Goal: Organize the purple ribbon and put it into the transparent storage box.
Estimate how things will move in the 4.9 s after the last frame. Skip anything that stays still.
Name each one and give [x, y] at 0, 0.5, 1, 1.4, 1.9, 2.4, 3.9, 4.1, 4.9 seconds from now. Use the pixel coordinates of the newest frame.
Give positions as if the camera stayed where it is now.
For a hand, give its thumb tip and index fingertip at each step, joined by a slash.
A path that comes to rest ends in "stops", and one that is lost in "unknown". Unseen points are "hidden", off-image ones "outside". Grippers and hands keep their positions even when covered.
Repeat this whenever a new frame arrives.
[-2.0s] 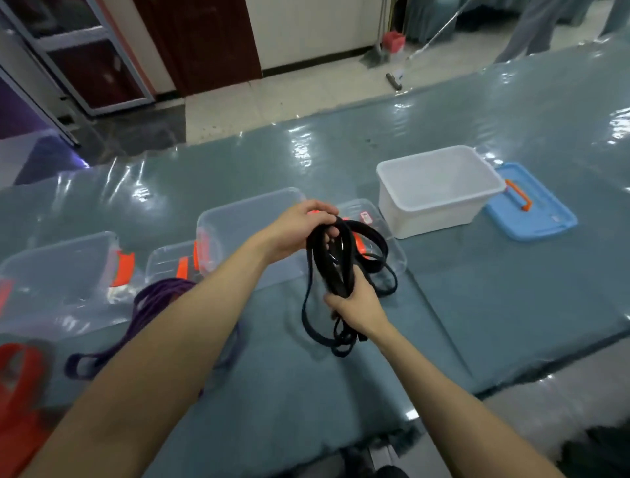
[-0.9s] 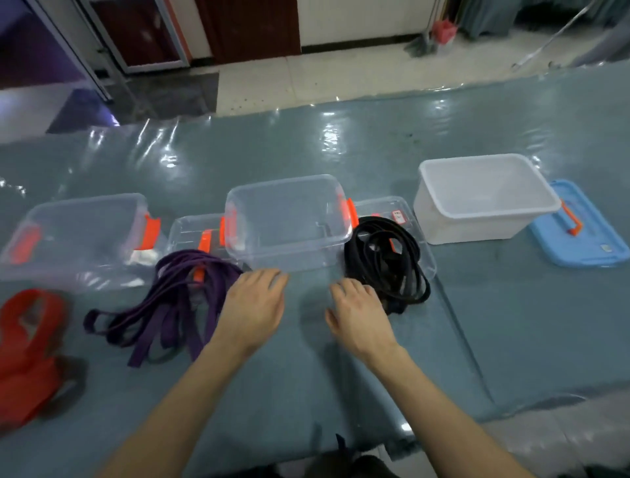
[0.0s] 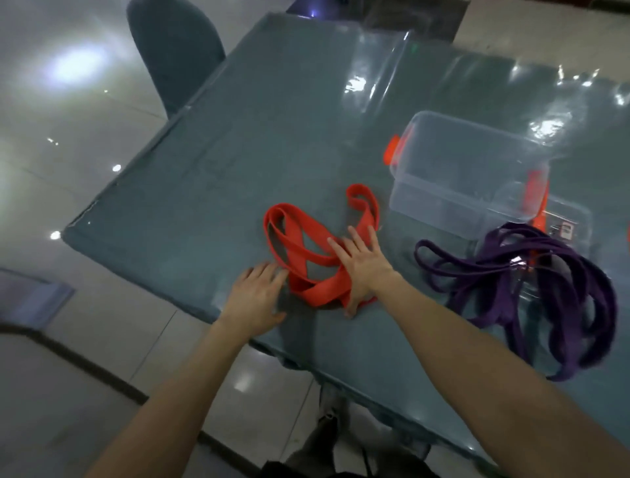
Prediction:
bundle of red ribbons: [320, 254] [338, 263] [448, 275] [560, 342] outside outside outside outside outside
left hand: [286, 316]/[284, 268] [330, 322]/[342, 237] [493, 305]/[474, 241] [605, 313]/outside outside outside outside outside outside
right hand: [350, 317]/[337, 236] [361, 291]/[355, 270] [499, 276]/[474, 244] outside outside outside outside outside outside

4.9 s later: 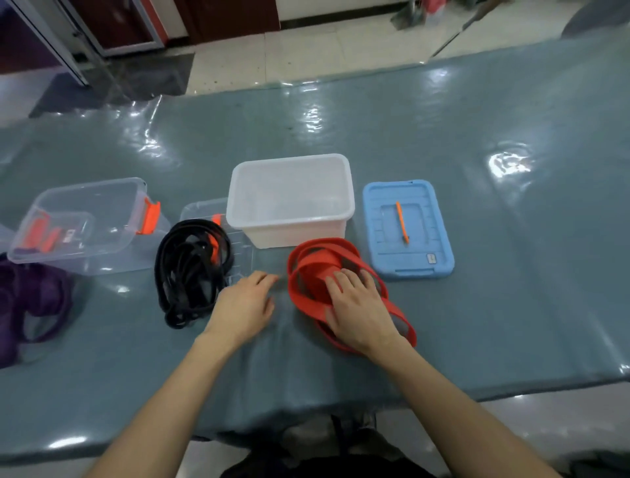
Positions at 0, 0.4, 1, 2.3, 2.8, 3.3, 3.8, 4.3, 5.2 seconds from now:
bundle of red ribbons: [327, 281] [357, 272] [357, 272] [357, 272] hidden hidden hidden hidden hidden
purple ribbon: [22, 306] [22, 306] [22, 306] outside outside outside outside outside outside
left hand: [270, 300]/[278, 276] [121, 336]/[122, 324] outside outside outside outside outside outside outside
right hand: [331, 306]/[330, 284] [173, 329]/[182, 313] [5, 351]/[20, 333] outside outside outside outside outside outside

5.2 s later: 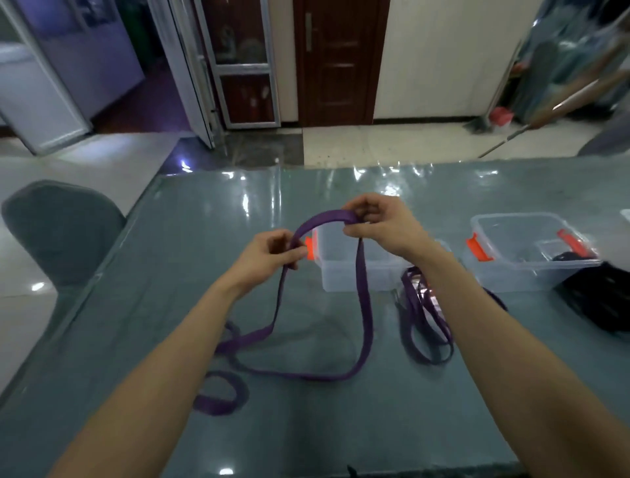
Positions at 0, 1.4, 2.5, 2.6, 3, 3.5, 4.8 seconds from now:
purple ribbon: [362, 286] [238, 296] [251, 338] [243, 340] [227, 325] [225, 340] [382, 268]
left hand: [303, 253]/[302, 251] [242, 201]/[243, 207] [227, 362]/[229, 346] [222, 352]/[225, 348] [162, 330]/[173, 332] [193, 346]/[207, 330] [402, 211]/[376, 177]
right hand: [348, 235]/[348, 215] [293, 172]/[290, 162] [287, 346]/[285, 340] [265, 372]/[269, 368] [233, 356]/[241, 357] [237, 340]/[241, 335] [415, 174]/[403, 162]

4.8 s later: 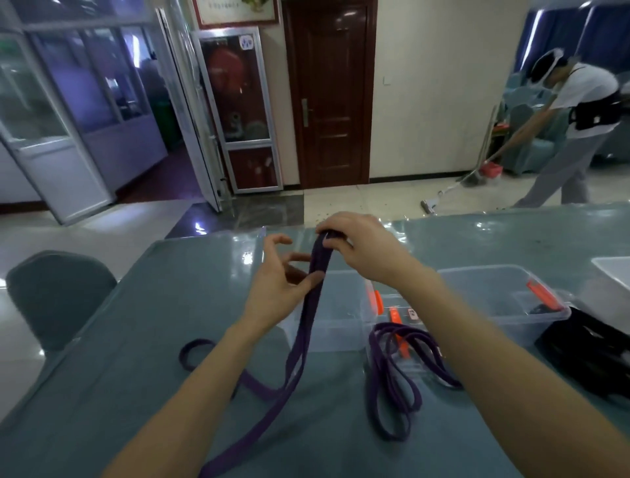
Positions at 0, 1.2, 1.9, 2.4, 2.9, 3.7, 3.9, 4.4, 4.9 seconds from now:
purple ribbon: [305, 330] [211, 251] [250, 253] [257, 269] [254, 280] [266, 284] [275, 280] [268, 291] [270, 295]
left hand: [324, 274]/[299, 244] [240, 191]/[246, 188] [260, 189]/[265, 174] [269, 206]/[281, 195] [264, 219]/[276, 205] [270, 219]/[278, 203] [277, 219]/[282, 201] [276, 238]/[278, 218] [279, 259]/[276, 240]
right hand: [329, 241]/[319, 230] [255, 170]/[263, 181] [287, 168]/[292, 174] [278, 219]/[288, 209] [271, 232]/[278, 224] [284, 208]/[289, 205] [289, 210]/[293, 205] [286, 242]/[288, 237] [282, 259]/[286, 252]

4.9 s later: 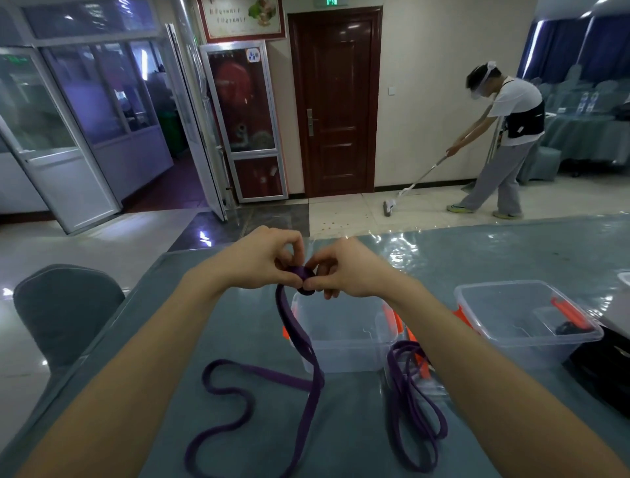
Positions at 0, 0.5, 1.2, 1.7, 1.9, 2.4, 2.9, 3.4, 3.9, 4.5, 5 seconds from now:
purple ribbon: [293, 320] [302, 273] [290, 281] [292, 285] [292, 287] [290, 268] [301, 258] [317, 333] [326, 325] [328, 332] [340, 326]
left hand: [302, 282]/[299, 262] [302, 254]/[291, 244] [290, 273]/[285, 258] [288, 286]/[281, 271] [290, 286]/[289, 270] [285, 272]/[278, 255] [293, 269]/[280, 257] [308, 335]/[304, 322] [316, 330]/[307, 316] [317, 333]/[308, 322] [331, 331]/[318, 317]
right hand: [306, 282]/[308, 274] [315, 244]/[311, 239] [301, 275]/[300, 264] [299, 287]/[303, 266] [295, 283]/[295, 270] [299, 264]/[302, 249] [315, 254]/[314, 246] [318, 336]/[318, 323] [330, 328]/[328, 303] [335, 329]/[332, 320] [351, 327]/[350, 310]

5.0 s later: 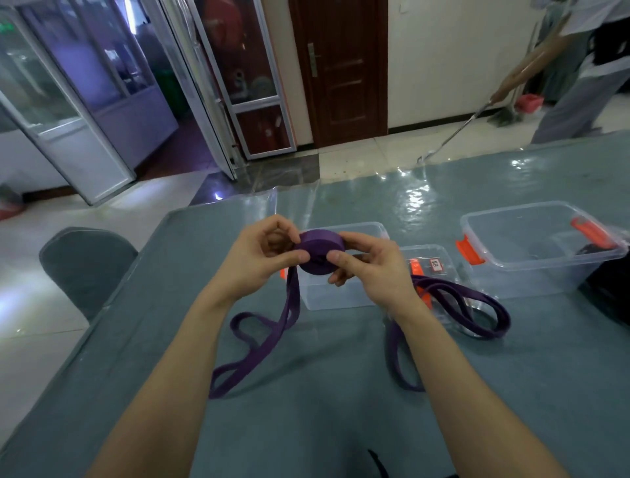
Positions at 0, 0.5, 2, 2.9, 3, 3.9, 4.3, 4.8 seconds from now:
purple ribbon: [318, 252] [325, 275] [325, 250] [331, 251] [323, 263] [330, 240] [319, 270] [315, 276]
left hand: [308, 258]/[294, 244] [315, 271]/[312, 260] [304, 253]/[297, 238] [311, 248]/[302, 241] [310, 256]/[307, 246] [311, 240]/[298, 231] [308, 265]/[300, 243] [309, 272]/[303, 242]
right hand: [331, 253]/[329, 236] [329, 278]/[330, 261] [335, 256]/[335, 249] [341, 257]/[344, 246] [335, 265]/[344, 235] [344, 247]/[341, 243] [329, 269]/[335, 261] [320, 284]/[321, 258]

